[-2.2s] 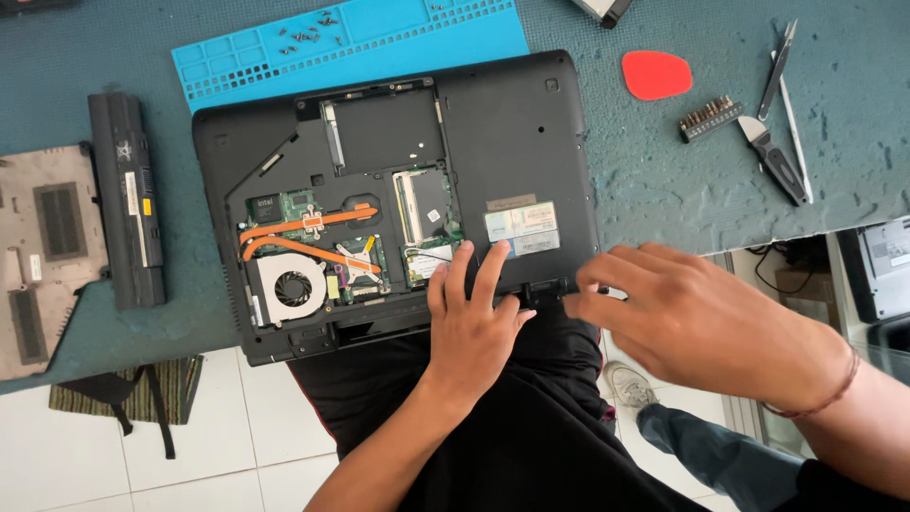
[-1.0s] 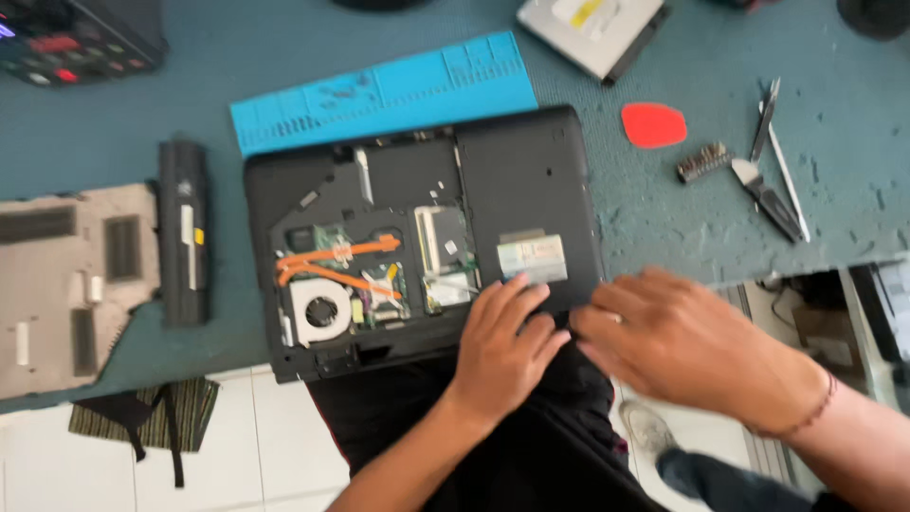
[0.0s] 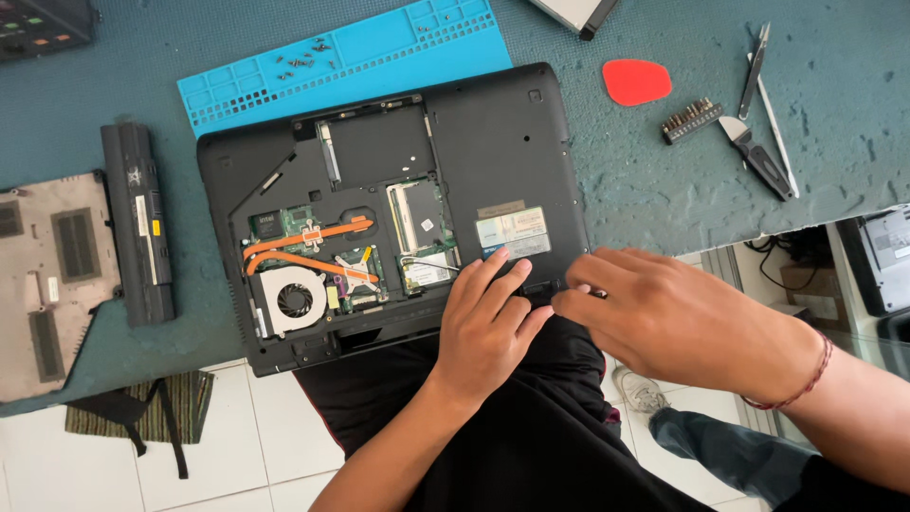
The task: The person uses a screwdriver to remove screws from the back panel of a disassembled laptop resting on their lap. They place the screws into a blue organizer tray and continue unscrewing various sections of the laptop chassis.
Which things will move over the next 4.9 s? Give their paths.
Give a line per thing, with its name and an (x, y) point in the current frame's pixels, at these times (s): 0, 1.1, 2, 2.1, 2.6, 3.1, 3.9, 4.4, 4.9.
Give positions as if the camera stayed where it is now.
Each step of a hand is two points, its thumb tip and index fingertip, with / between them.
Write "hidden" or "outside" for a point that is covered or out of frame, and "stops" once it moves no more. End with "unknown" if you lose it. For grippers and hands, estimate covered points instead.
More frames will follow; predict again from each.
black and red screwdriver: (594, 293) (581, 295) (605, 245) (603, 246) (599, 249) (559, 223) (584, 230) (612, 234) (587, 293)
left hand: (552, 302)/(520, 316) (553, 302)/(535, 287) (546, 298)/(546, 283) (543, 297)/(543, 284) (541, 296)/(536, 287) (449, 263)/(458, 262) (235, 91)/(231, 112) (358, 197)/(363, 223) (525, 318)/(532, 271)
right hand: (591, 308)/(566, 312) (580, 299)/(580, 291) (616, 228)/(626, 220) (617, 230)/(627, 222) (616, 234)/(621, 223) (577, 210)/(581, 210) (603, 218)/(609, 218) (622, 215)/(637, 220) (575, 291)/(598, 284)

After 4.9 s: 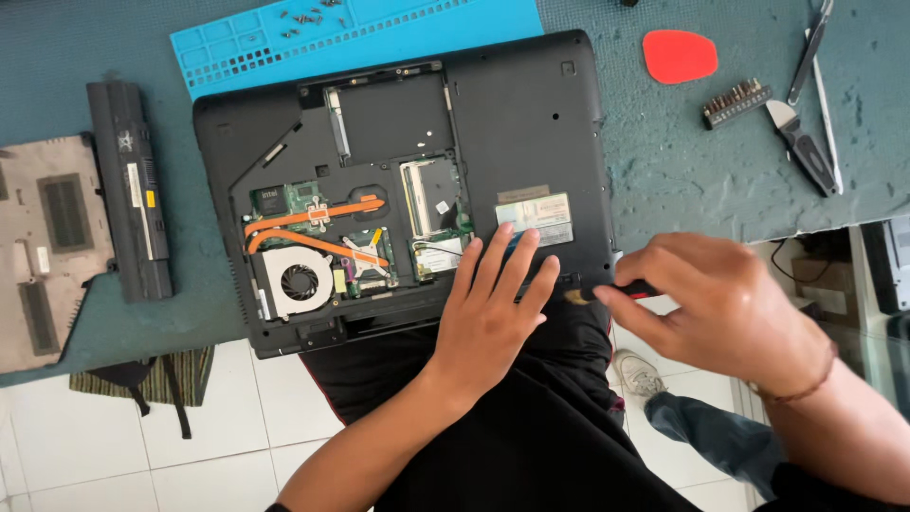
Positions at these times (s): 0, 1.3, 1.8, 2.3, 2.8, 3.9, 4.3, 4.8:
black and red screwdriver: (614, 292) (585, 301) (567, 299) hidden hidden hidden (562, 299) (572, 293)
left hand: (539, 308)/(552, 262) (538, 300)/(507, 312) stops
right hand: (601, 289)/(627, 282) (600, 294)/(592, 330) (565, 326)/(577, 303) (547, 330)/(574, 313) (574, 300)/(575, 315) (559, 315)/(564, 301) (563, 311)/(578, 307) (563, 299)/(587, 284)

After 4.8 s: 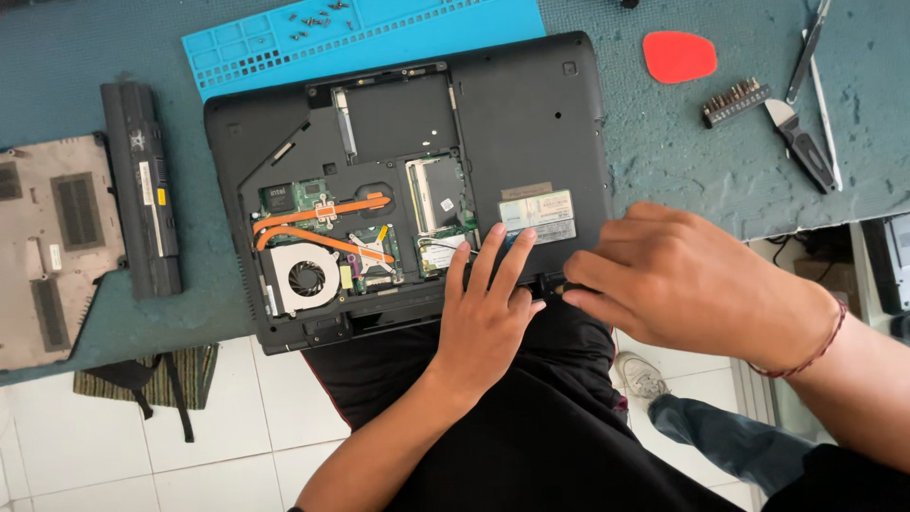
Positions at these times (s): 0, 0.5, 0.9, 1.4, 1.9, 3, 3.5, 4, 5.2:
black and red screwdriver: (577, 289) (650, 262) (657, 258) (648, 244) (647, 247) (648, 243) (652, 247) (645, 242) (636, 260)
left hand: (542, 298)/(513, 308) (543, 296)/(513, 313) (546, 294)/(514, 313) (568, 299)/(527, 303) (571, 296)/(551, 285) (564, 295)/(552, 282) (557, 364)/(539, 314) (542, 313)/(542, 284) (549, 294)/(540, 254)
right hand: (568, 294)/(592, 280) (619, 273)/(658, 250) (650, 237)/(661, 242) (658, 212)/(658, 235) (659, 214)/(654, 235) (659, 209)/(653, 232) (662, 213)/(661, 240) (656, 204)/(658, 234) (644, 245)/(654, 257)

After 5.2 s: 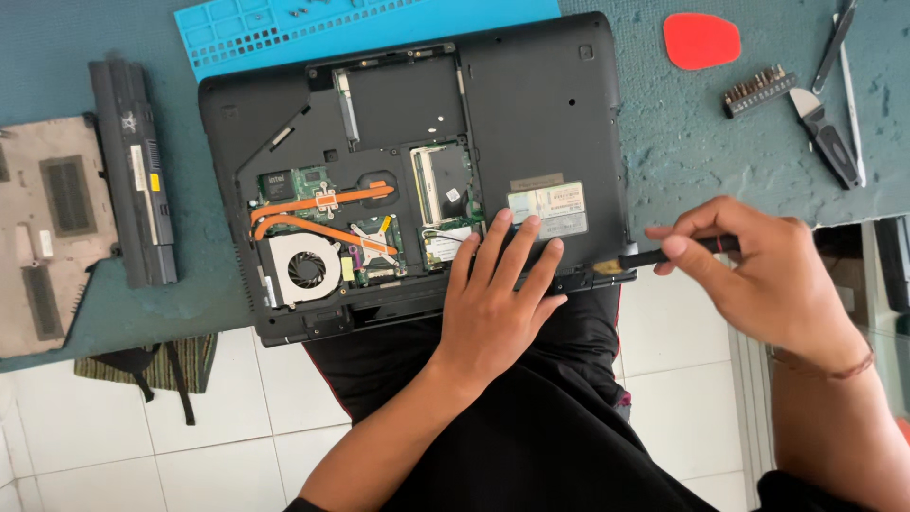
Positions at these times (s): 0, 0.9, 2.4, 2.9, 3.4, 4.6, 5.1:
black and red screwdriver: (657, 256) (627, 286) (687, 256) (689, 233) (675, 231) (628, 285) (608, 299)
left hand: (563, 288)/(556, 248) (567, 287)/(558, 248) (581, 286)/(558, 267) (580, 287)/(568, 274) (597, 284)/(572, 274) (569, 284)/(555, 275) (573, 283)/(549, 273)
right hand: (666, 241)/(676, 253) (594, 291)/(632, 276) (692, 258)/(714, 255) (707, 235)/(718, 242) (701, 218)/(689, 250) (617, 288)/(632, 276) (620, 296)/(642, 308)

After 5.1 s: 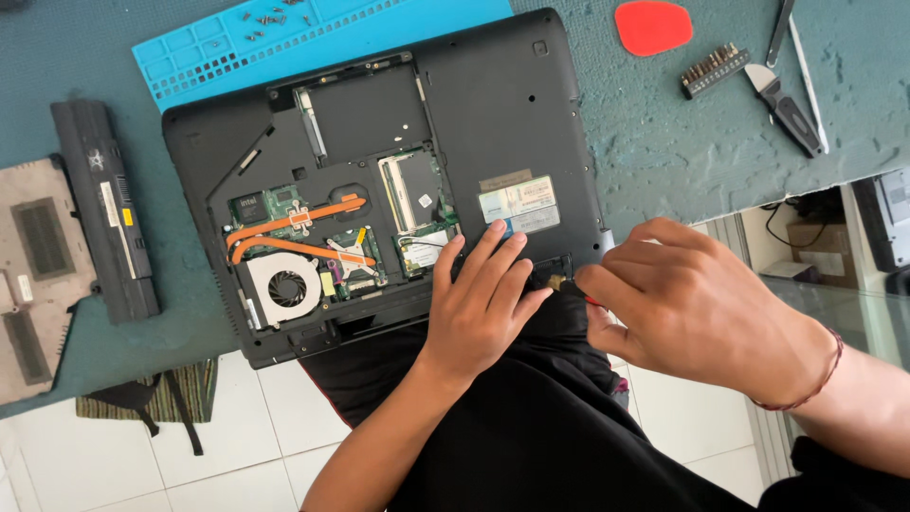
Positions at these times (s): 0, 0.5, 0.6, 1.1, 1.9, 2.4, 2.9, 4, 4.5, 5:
black and red screwdriver: (580, 290) (568, 288) (569, 286) (573, 273) hidden hidden (576, 281) hidden (585, 280) (637, 219)
left hand: (550, 277)/(524, 270) (548, 277)/(526, 271) (550, 276)/(526, 270) (535, 274)/(521, 271) (534, 271)/(536, 272) (529, 269)/(537, 269) (548, 273)/(537, 269) (550, 277)/(534, 270) (554, 281)/(534, 270) (558, 274)/(542, 254)
right hand: (592, 286)/(613, 296) (550, 301)/(612, 302) (564, 287)/(599, 297) (584, 291)/(561, 305) (546, 319)/(570, 296) (568, 283)/(570, 301) (580, 287)/(566, 303) (544, 303)/(591, 298) (590, 288)/(576, 274) (647, 207)/(675, 192)

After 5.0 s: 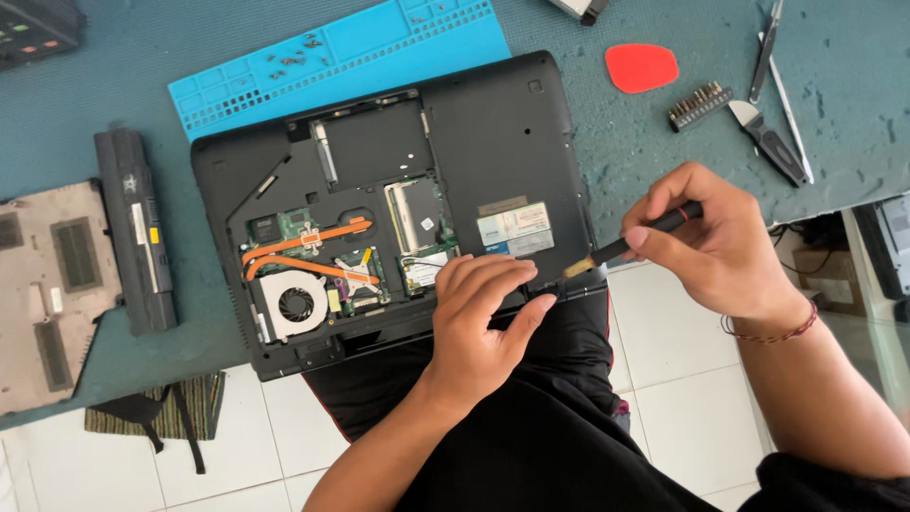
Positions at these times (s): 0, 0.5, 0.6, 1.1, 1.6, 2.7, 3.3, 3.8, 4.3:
black and red screwdriver: (624, 245) (598, 251) (595, 251) (588, 252) (590, 251) (552, 251) (552, 221) (549, 226) (608, 222)
tiny dark screw: (542, 287) (524, 288) (520, 287) (512, 287) (512, 285) (472, 285) hidden hidden hidden
left hand: (549, 295)/(533, 276) (534, 300)/(528, 284) (533, 300)/(526, 285) (527, 300)/(519, 283) (520, 295)/(516, 278) (472, 290)/(475, 280) (216, 120)/(247, 116) (220, 87)/(229, 63) (533, 327)/(502, 296)
right hand: (632, 233)/(658, 220) (617, 225)/(633, 226) (615, 225)/(630, 227) (612, 231)/(619, 227) (612, 255)/(632, 235) (574, 250)/(581, 235) (570, 232)/(578, 215) (565, 236)/(571, 218) (622, 229)/(622, 203)

